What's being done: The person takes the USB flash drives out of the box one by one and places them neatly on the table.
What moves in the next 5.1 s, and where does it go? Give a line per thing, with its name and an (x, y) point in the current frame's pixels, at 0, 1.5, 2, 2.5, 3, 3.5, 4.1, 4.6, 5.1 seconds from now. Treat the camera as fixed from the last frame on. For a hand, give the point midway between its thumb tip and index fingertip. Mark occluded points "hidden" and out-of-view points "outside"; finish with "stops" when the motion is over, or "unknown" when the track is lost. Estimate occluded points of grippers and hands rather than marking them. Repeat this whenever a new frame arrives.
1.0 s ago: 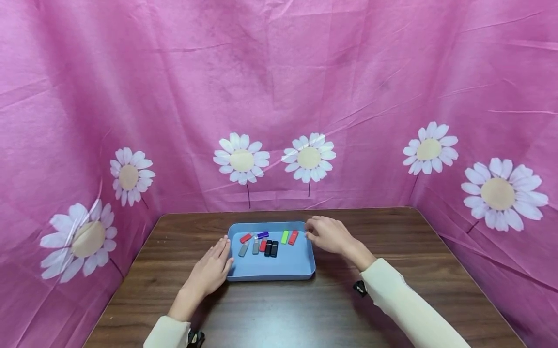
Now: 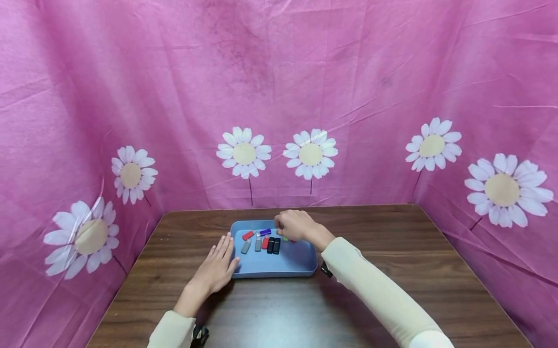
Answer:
slim black USB flash drive: (270, 246) (271, 245) (271, 244) (271, 242) (271, 238) (275, 236) (282, 233) (291, 230) (301, 229)
right hand: (281, 233) (273, 247) (275, 247) (275, 244) (274, 243) (277, 240) (285, 236) (294, 233) (305, 232)

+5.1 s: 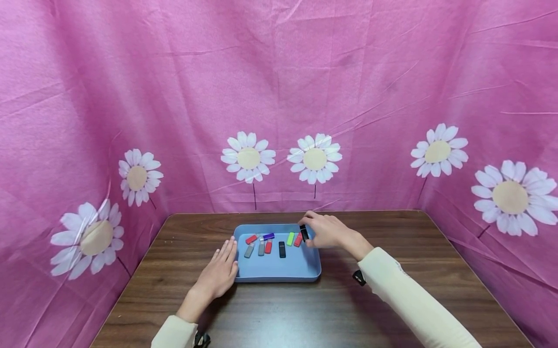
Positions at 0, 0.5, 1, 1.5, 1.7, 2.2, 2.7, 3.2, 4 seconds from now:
slim black USB flash drive: (304, 233) (313, 231) (322, 228) (329, 227) (331, 226) (332, 226) (330, 229) stops
right hand: (309, 236) (317, 234) (328, 230) (335, 228) (337, 227) (338, 227) (336, 229) (337, 232) (337, 234)

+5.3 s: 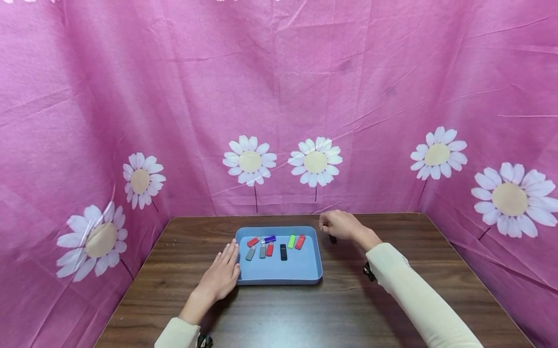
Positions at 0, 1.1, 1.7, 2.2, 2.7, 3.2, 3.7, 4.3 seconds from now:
right hand: (329, 230) (297, 236) (285, 243) (283, 252) (286, 255) (285, 254) stops

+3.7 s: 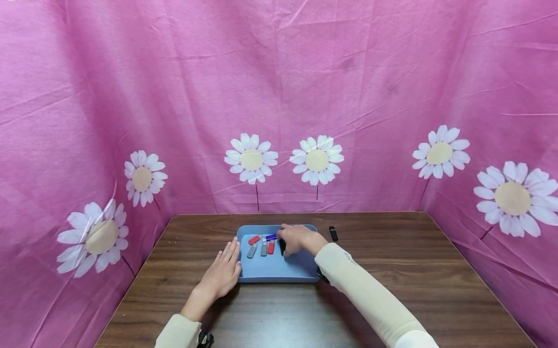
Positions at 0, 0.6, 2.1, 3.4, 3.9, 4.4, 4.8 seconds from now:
wide black USB flash drive: (282, 246) (282, 244) (289, 240) (309, 236) (319, 234) (329, 233) (336, 231)
right hand: (286, 250) (284, 249) (293, 245) (313, 240) (321, 238) (333, 236) (341, 234)

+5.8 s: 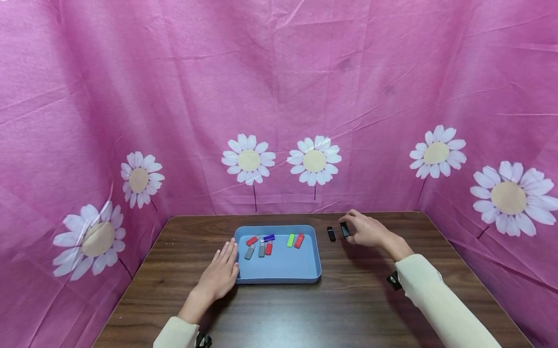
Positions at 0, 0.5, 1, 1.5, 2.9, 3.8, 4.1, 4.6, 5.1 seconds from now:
right hand: (351, 231) (353, 230) (353, 233) (351, 232) (349, 236) (343, 225) (337, 223) (320, 224) (312, 225)

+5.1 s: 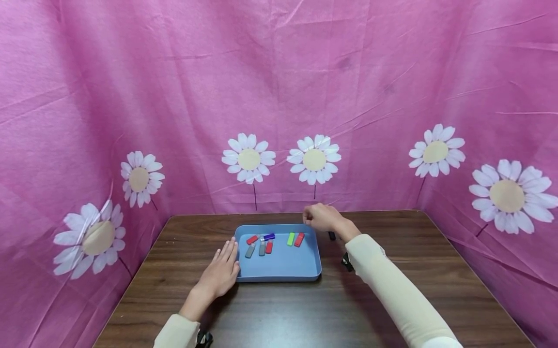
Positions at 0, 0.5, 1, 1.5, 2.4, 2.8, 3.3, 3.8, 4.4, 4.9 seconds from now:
right hand: (312, 224) (309, 229) (305, 234) (303, 240) (298, 247) (299, 247) (299, 248) (301, 246) (302, 245) (306, 245)

